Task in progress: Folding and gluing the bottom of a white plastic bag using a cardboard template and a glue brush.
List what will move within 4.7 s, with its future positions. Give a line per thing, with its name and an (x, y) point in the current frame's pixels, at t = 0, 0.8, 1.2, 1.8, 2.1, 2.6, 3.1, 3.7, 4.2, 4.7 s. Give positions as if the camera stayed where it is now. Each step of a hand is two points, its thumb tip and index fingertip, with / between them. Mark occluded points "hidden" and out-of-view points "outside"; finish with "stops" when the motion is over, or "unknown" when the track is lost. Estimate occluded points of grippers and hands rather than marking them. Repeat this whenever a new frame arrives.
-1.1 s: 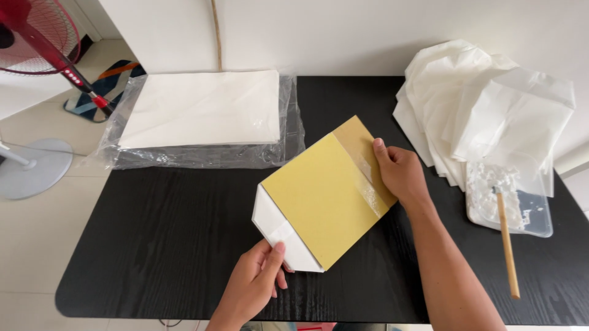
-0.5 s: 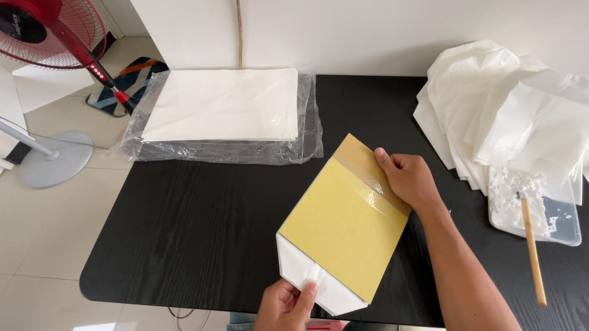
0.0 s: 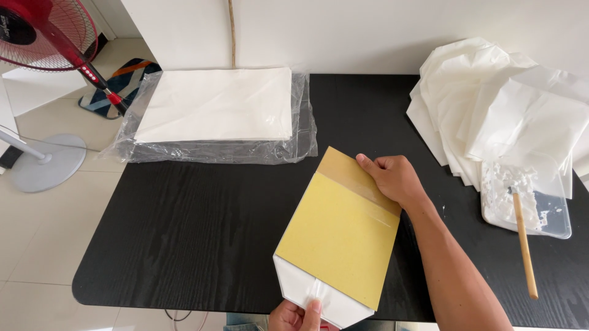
yellow cardboard template: (341, 230) (335, 199) (339, 179) (339, 189) (344, 199) (345, 140) (340, 137) (360, 168) (344, 201) (366, 165)
white bag with folded bottom: (318, 292) (292, 253) (286, 213) (292, 233) (297, 247) (332, 206) (330, 209) (330, 234) (290, 238) (308, 176)
left hand: (318, 297)/(318, 294) (273, 239)/(286, 244) (300, 246)/(299, 230) (272, 210)/(279, 205) (301, 186)/(304, 184) (295, 160)/(302, 155) (291, 165)/(293, 159) (308, 179)/(309, 151) (297, 175)/(304, 168) (313, 184)/(307, 193)
right hand: (357, 156)/(393, 174) (383, 138)/(408, 168) (401, 130)/(417, 166) (395, 132)/(418, 166) (395, 140)/(398, 170) (372, 140)/(368, 149) (377, 155)/(373, 173) (417, 134)/(410, 144) (382, 158)/(387, 175) (422, 126)/(435, 163)

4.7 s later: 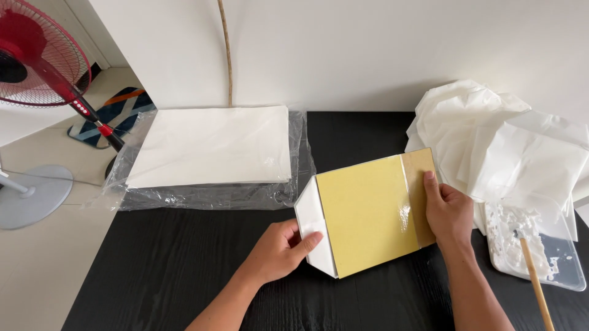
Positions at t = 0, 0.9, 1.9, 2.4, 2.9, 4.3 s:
yellow cardboard template: (373, 213) (361, 258) (355, 216) (351, 217) (354, 227) (350, 222)
white bag with folded bottom: (313, 226) (329, 295) (334, 282) (302, 285) (269, 289) (536, 129)
left hand: (319, 236)/(312, 244) (333, 303)/outside (329, 294)/outside unknown
right hand: (427, 171)/(443, 211) (384, 182)/(402, 214) (368, 154)/(372, 178) (365, 158)/(365, 176) (358, 162)/(374, 183) (352, 226)/(360, 233)

